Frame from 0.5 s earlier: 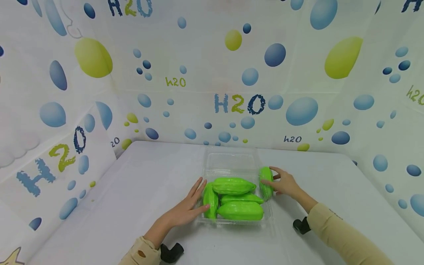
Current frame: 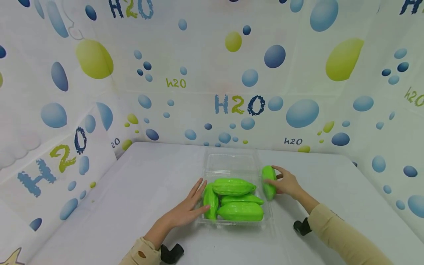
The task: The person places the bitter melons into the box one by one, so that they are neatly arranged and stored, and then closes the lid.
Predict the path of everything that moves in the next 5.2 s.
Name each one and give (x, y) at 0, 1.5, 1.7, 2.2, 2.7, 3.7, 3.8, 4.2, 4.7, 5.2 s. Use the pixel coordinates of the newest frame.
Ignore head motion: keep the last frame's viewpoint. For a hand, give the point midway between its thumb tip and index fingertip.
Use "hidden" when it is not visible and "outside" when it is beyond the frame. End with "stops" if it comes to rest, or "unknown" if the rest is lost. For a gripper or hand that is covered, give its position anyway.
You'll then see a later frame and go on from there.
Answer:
green bitter melon: (269, 182) (271, 170) (267, 172) (258, 173) (249, 177) (234, 191) stops
right hand: (263, 173) (265, 161) (260, 162) (251, 165) (242, 170) (231, 189) (231, 189) (229, 191) (231, 189) (239, 176)

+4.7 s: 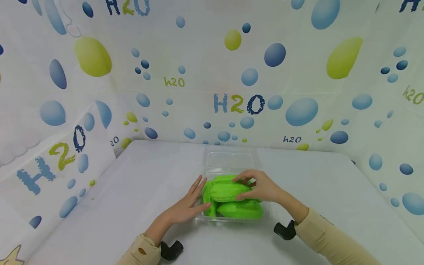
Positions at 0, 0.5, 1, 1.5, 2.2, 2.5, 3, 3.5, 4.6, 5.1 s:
clear plastic hinged box lid: (230, 159) (230, 159) (230, 159) (230, 159) (230, 159) (232, 159) (233, 157) (233, 144) (232, 180) (233, 185)
right hand: (229, 189) (237, 176) (250, 164) (258, 156) (258, 158) (259, 162) (258, 161) (261, 159) (265, 185) (266, 196)

